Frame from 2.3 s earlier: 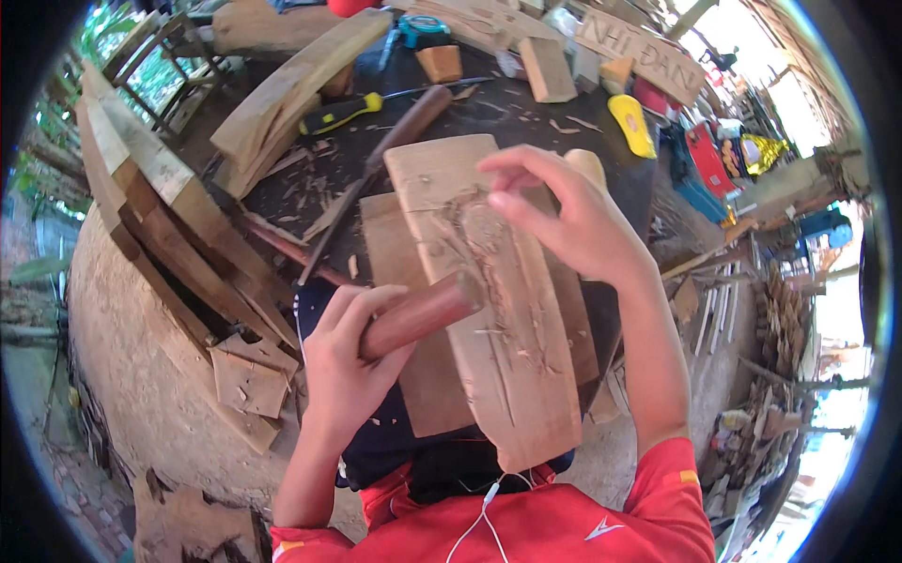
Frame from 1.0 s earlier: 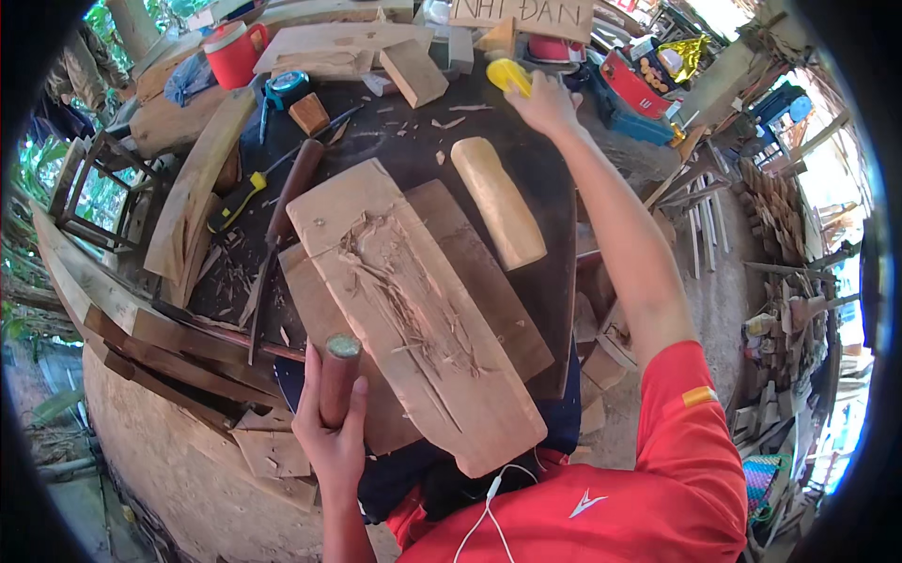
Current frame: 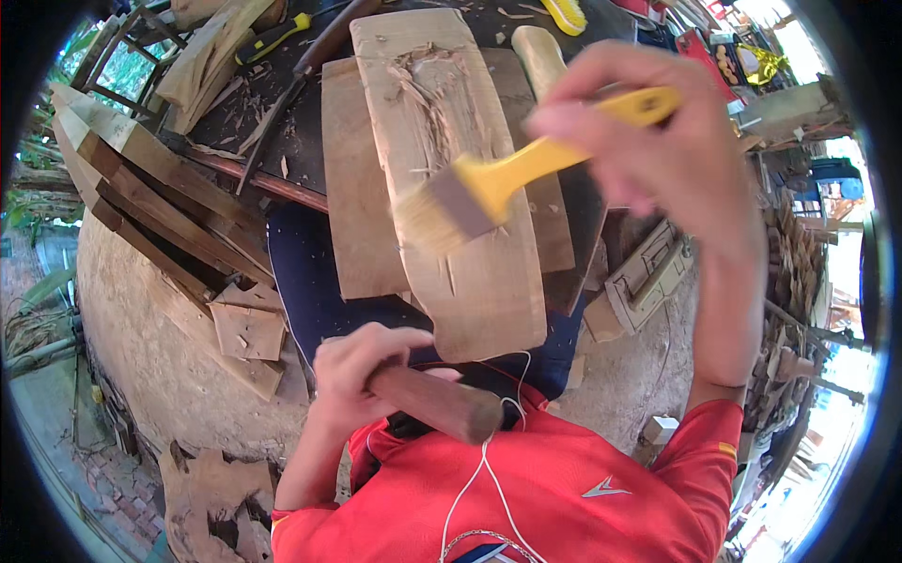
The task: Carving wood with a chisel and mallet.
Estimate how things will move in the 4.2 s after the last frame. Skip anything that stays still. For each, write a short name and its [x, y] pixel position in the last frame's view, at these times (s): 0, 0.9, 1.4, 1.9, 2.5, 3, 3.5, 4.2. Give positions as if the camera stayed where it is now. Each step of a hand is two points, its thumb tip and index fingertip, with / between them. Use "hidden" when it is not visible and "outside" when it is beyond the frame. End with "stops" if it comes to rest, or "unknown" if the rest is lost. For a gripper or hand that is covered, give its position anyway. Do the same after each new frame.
flat chisel with dark wooden handle: [406, 388] [440, 367] [433, 368] [445, 369] stops
yellow-handled paintbrush: [524, 166] [533, 93] [430, 80] [473, 84] [420, 53] [390, 39] [446, 18] [500, 131]
left hand: [441, 367]/[420, 337] [444, 366]/[448, 343] [449, 365]/[449, 343] [452, 370]/[454, 345] [453, 373]/[456, 347] [451, 375]/[454, 349] [450, 372]/[454, 344] [446, 370]/[451, 342]
right hand: [559, 116]/[559, 116] [515, 87]/[526, 86] [487, 74]/[470, 71] [493, 54]/[464, 62] outside outside outside [507, 21]/[508, 65]

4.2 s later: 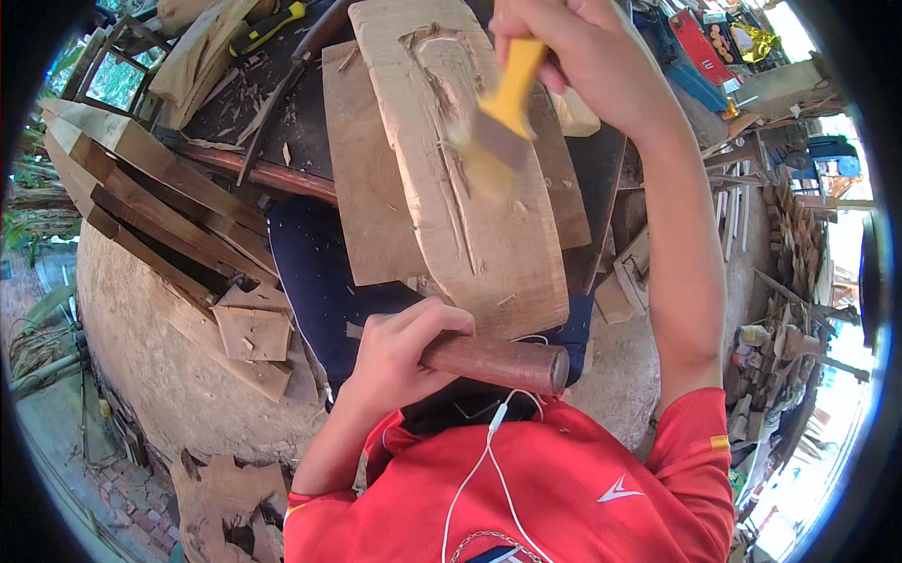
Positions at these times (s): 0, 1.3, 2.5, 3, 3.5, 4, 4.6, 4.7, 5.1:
flat chisel with dark wooden handle: [457, 353] [398, 151] [379, 97] [304, 136] [288, 158] [285, 167] [285, 182] [285, 184] [289, 190]
yellow-handled paintbrush: [507, 106] [587, 162] [596, 123] [539, 17] outside outside [473, 23] [457, 8] [482, 48]
left hand: [462, 357]/[466, 327] [434, 179]/[406, 159] [429, 111]/[395, 117] [358, 131]/[348, 135] [333, 149]/[331, 146] [333, 156]/[330, 157] [336, 168]/[328, 175] [334, 171]/[327, 177] [339, 175]/[332, 181]
right hand: outside/[511, 40] [603, 73]/[585, 106] [614, 69]/[587, 77] outside outside outside outside outside/[476, 6] outside/[487, 39]

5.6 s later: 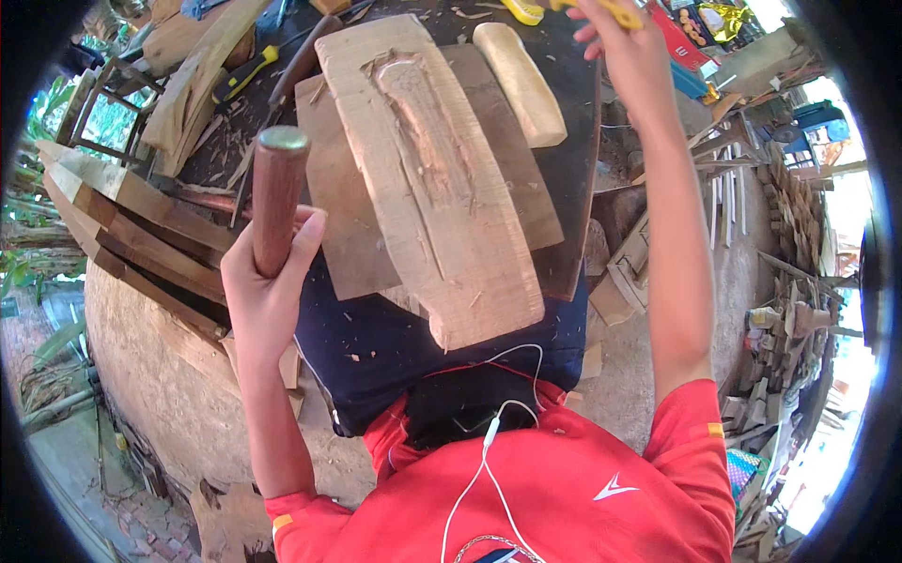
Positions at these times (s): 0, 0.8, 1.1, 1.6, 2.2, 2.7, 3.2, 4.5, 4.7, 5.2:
flat chisel with dark wooden handle: [273, 234] [560, 215] [577, 178] [565, 146] [546, 144] [538, 131] hidden [560, 67] [551, 77] [554, 82]
yellow-handled paintbrush: [599, 7] [547, 62] stops
pale wooden block mallet: [521, 82] [521, 77] [634, 106] [668, 152] [737, 165] [688, 192] [670, 192] [830, 179] [759, 112] [724, 111]
left hand: [315, 219]/[310, 223] [575, 243]/[623, 189] [633, 210]/[644, 169] [629, 162]/[619, 133] [598, 146]/[593, 124] [599, 131]/[582, 107] outside [629, 73]/[609, 33] [617, 85]/[603, 47] [614, 87]/[602, 51]
right hand: outside [527, 105]/[555, 87] [669, 157]/[652, 141] [700, 190]/[672, 168] [750, 204]/[726, 183] [710, 217]/[682, 205] [691, 223]/[665, 212] [837, 189]/[820, 154] [796, 174]/[777, 154] [761, 155]/[732, 126]

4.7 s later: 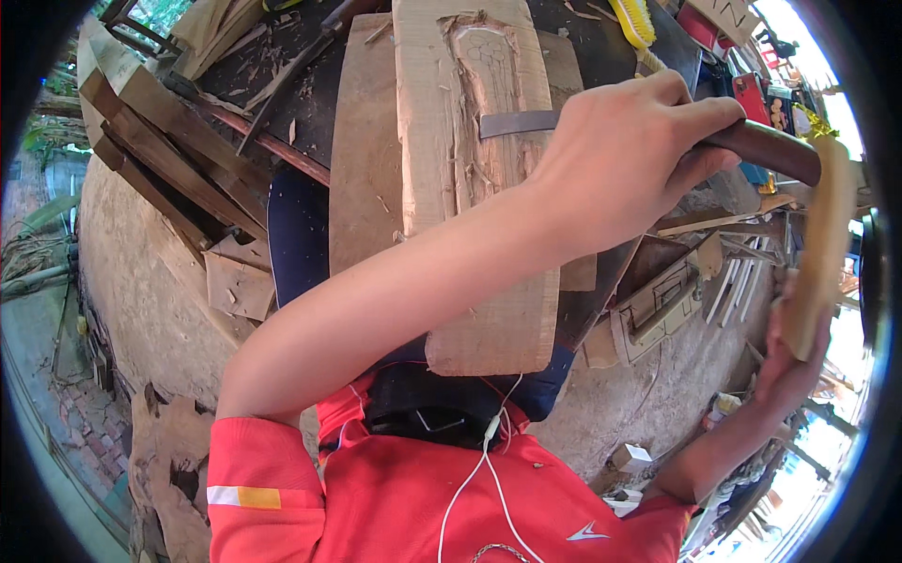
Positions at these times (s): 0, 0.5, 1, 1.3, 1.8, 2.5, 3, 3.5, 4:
flat chisel with dark wooden handle: [662, 124] [661, 129] [610, 139] [650, 156] [656, 126] [647, 128] [633, 139] [630, 137] [685, 201]
pale wooden block mallet: [820, 246] [795, 234] [758, 228] [798, 255] [844, 268] [763, 222] [786, 248] [771, 227] [793, 287]
left hand: [726, 169]/[728, 123] [720, 167]/[723, 125] [667, 178]/[674, 145] [711, 204]/[724, 169] [726, 164]/[731, 118] [706, 163]/[710, 116] [689, 180]/[700, 144] [695, 183]/[710, 145] [731, 250]/[766, 212]
right hand: [825, 320]/[815, 289] [807, 290]/[791, 246] [765, 283]/[761, 241] [803, 307]/[786, 274] [842, 331]/[836, 284] [795, 275]/[783, 245] [792, 286]/[780, 257] [798, 290]/[783, 259] [798, 330]/[777, 297]

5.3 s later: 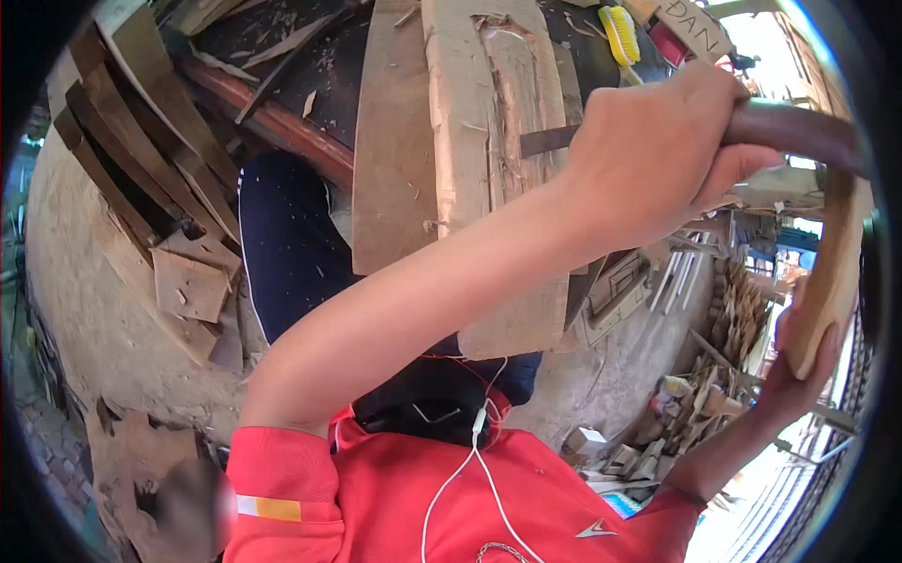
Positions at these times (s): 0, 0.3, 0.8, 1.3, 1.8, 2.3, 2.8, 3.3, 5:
flat chisel with dark wooden handle: [712, 124] [701, 146] [677, 156] [645, 164] [612, 165] [669, 180] [705, 124] [705, 104] [690, 124]
pale wooden block mallet: [834, 253] [833, 337] [811, 253] [761, 247] [747, 250] [778, 261] [808, 256] [857, 326] [801, 225]
left hand: [766, 194]/[725, 125] [752, 193]/[713, 131] [734, 202]/[699, 152] [699, 197]/[670, 161] [657, 203]/[635, 171] [717, 226]/[710, 182] [762, 165]/[734, 107] [765, 145]/[731, 97] [734, 162]/[700, 110]
right hand: [847, 373]/[851, 329] [853, 371]/[853, 336] [817, 337]/[816, 297] [776, 298]/[771, 277] [757, 293]/[744, 267] [779, 301]/[768, 272] [803, 312]/[800, 272] unknown

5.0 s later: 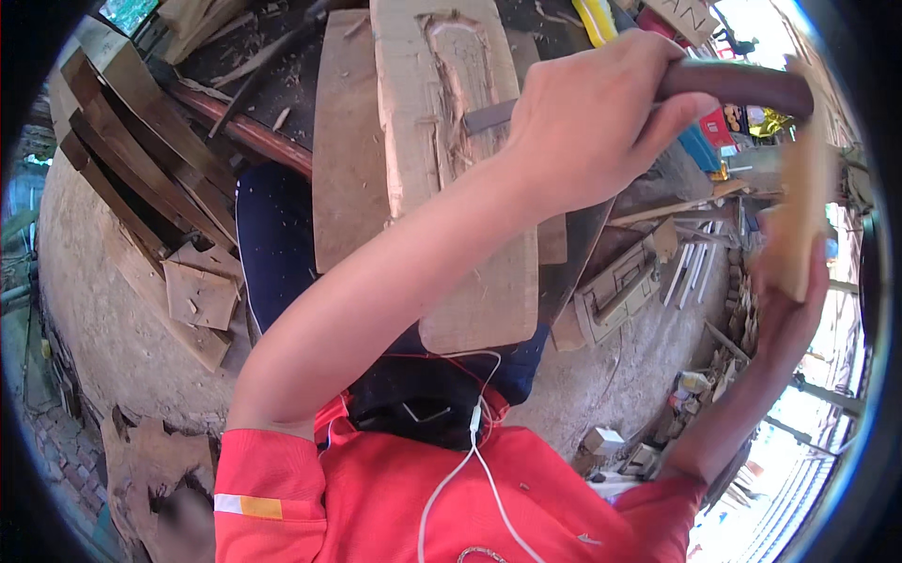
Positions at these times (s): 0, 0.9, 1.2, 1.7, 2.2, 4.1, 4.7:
flat chisel with dark wooden handle: [651, 84] [630, 76] [602, 128] hidden hidden [651, 10] [653, 78]
pale wooden block mallet: [803, 190] [722, 181] [722, 209] [682, 244] [669, 254] hidden [830, 179]
left hand: [706, 117]/[662, 69] [686, 110]/[644, 71] [668, 150]/[641, 119] outside outside [706, 71]/[672, 32] [727, 108]/[689, 66]
right hand: [833, 253]/[825, 214] [746, 214]/[749, 170] [739, 242]/[730, 214] [691, 278]/[671, 257] [680, 285]/[656, 262] unknown

